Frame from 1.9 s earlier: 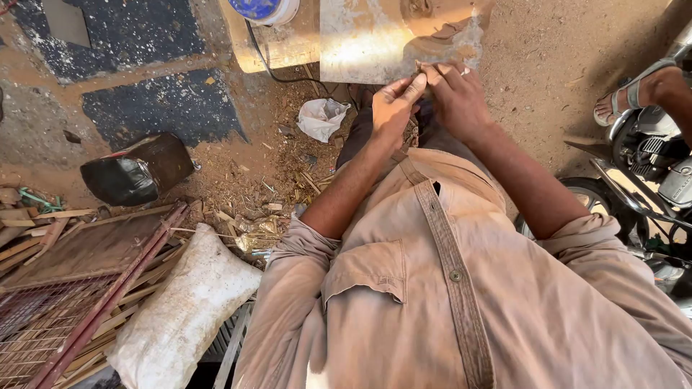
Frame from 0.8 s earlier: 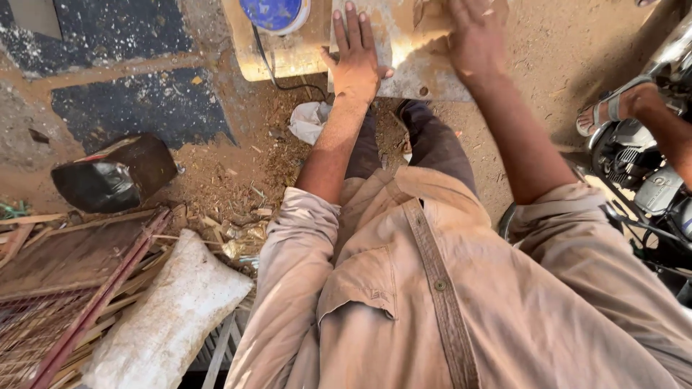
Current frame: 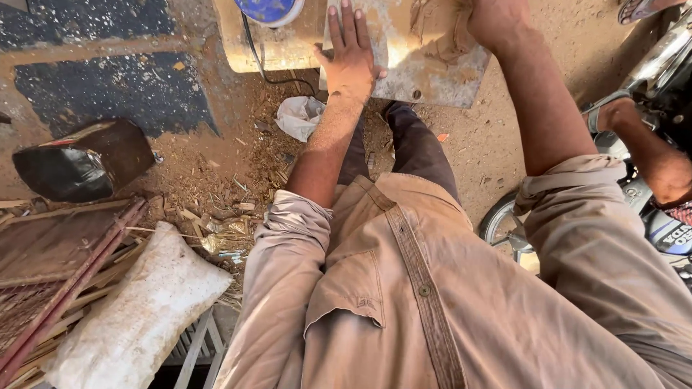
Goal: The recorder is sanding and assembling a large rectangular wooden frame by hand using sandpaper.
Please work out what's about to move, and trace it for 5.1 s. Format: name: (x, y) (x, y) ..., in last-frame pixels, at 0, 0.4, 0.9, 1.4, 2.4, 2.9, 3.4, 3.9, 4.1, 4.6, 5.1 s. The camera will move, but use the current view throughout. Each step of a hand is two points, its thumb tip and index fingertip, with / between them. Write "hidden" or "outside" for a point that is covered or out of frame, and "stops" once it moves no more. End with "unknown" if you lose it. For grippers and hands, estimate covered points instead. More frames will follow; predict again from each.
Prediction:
blue putty scraper: (442, 54) (450, 60) (422, 55) (431, 58) (526, 43) (664, 14) outside outside outside outside outside
left hand: (386, 74)/(355, 13) (387, 76)/(355, 14) (386, 79)/(353, 18) (384, 84)/(355, 24) (390, 74)/(367, 11) outside unknown
right hand: (476, 8)/(466, 0) (467, 64)/(454, 61) (430, 60)/(420, 52) (426, 96)/(427, 60) (522, 56)/(519, 42) (674, 18)/(674, 4) outside outside outside outside outside

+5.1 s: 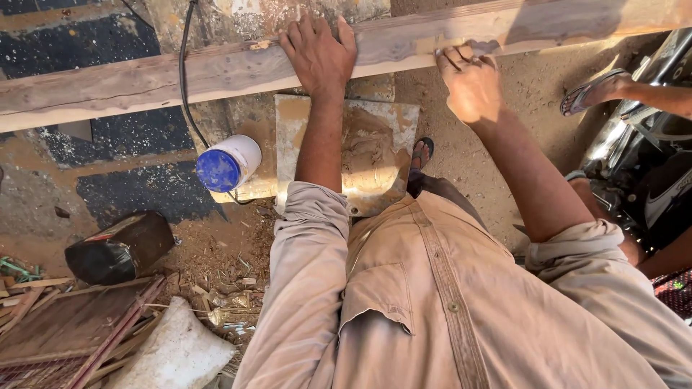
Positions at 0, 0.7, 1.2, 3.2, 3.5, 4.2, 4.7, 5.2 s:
blue putty scraper: (452, 51) (483, 46) (418, 52) (439, 54) (489, 70) (629, 193) (650, 136) (661, 30)
left hand: (340, 19)/(319, 18) (332, 23)/(314, 22) (323, 24)/(305, 20) unknown
right hand: (464, 72)/(445, 54) (500, 62)/(473, 45) (438, 55)/(422, 59) (464, 60)/(447, 58) (508, 68)/(485, 69) (629, 194)/(632, 179) (656, 138)/(662, 119) outside/(681, 14)

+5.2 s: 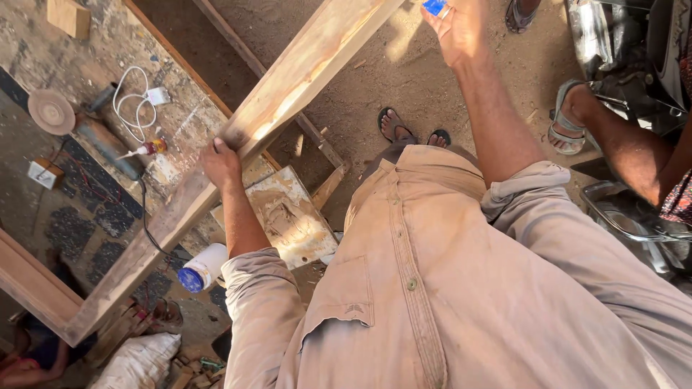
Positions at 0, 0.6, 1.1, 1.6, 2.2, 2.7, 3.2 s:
blue putty scraper: (432, 5) outside outside outside outside outside (442, 17)
left hand: (219, 138)/(209, 138) (214, 122)/(224, 137) (210, 124)/(225, 136) (224, 120)/(230, 129) (227, 127)/(237, 137) stops
right hand: outside outside outside outside (481, 6)/outside outside (464, 23)/(462, 9)

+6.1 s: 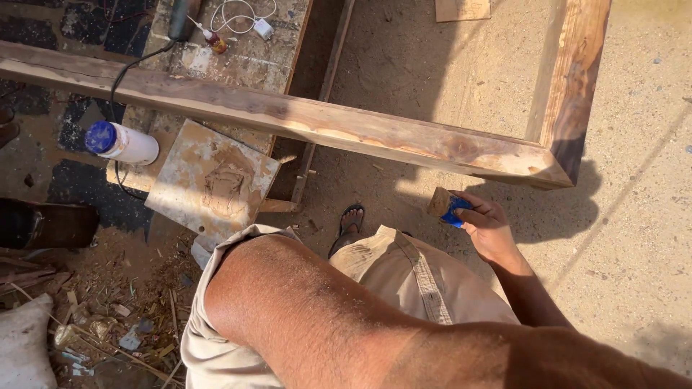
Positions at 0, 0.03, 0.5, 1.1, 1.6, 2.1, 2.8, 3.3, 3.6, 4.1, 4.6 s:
blue putty scraper: (448, 206) (448, 204) (440, 216) (473, 229) (540, 215) (567, 218) (566, 210) (587, 219) (564, 237) (599, 233) (608, 235)
right hand: (458, 213)/(448, 197) (458, 214)/(448, 198) (452, 221)/(445, 200) (474, 239)/(472, 224) (551, 224)/(547, 213) (576, 228)/(573, 217) (562, 213)/(573, 209) (579, 220)/(596, 216) (561, 238)/(572, 232) (613, 240)/(605, 228) (607, 237)/(621, 236)

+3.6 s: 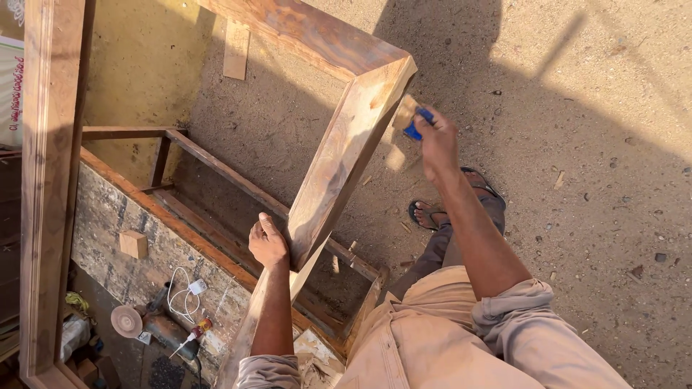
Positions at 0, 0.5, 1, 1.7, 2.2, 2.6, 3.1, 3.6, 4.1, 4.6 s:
blue putty scraper: (412, 118) (405, 87) (410, 74) (396, 78) (382, 94) (405, 66) (394, 82) (391, 51) (392, 52) (391, 61)
left hand: (263, 214)/(269, 220) (263, 212)/(269, 220) (257, 216)/(263, 222) (254, 212)/(261, 221) (254, 210)/(258, 220) (253, 215)/(259, 223) (254, 212)/(260, 221) (249, 212)/(255, 221) (243, 211)/(248, 224) (244, 209)/(248, 222)
right hand: (412, 123)/(408, 107) (409, 79)/(403, 76) (413, 75)/(412, 60) (404, 75)/(400, 65) (380, 103)/(380, 89) (415, 80)/(412, 64) (408, 101)/(387, 90) (396, 69)/(397, 43) (390, 78)/(386, 56) (392, 88)/(386, 60)

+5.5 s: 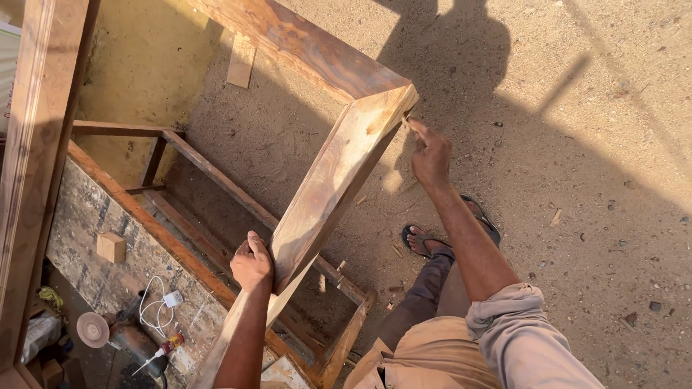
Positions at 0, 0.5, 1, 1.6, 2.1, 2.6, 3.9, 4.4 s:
blue putty scraper: (410, 122) (441, 193) (467, 277) (404, 302) outside outside outside outside
left hand: (253, 230)/(258, 242) (266, 243)/(269, 249) (284, 265)/(285, 266) (376, 359)/(373, 354) outside outside outside outside
right hand: (415, 138)/(407, 121) (442, 198)/(442, 182) (477, 286)/(470, 260) (412, 309)/(400, 286) outside outside outside outside

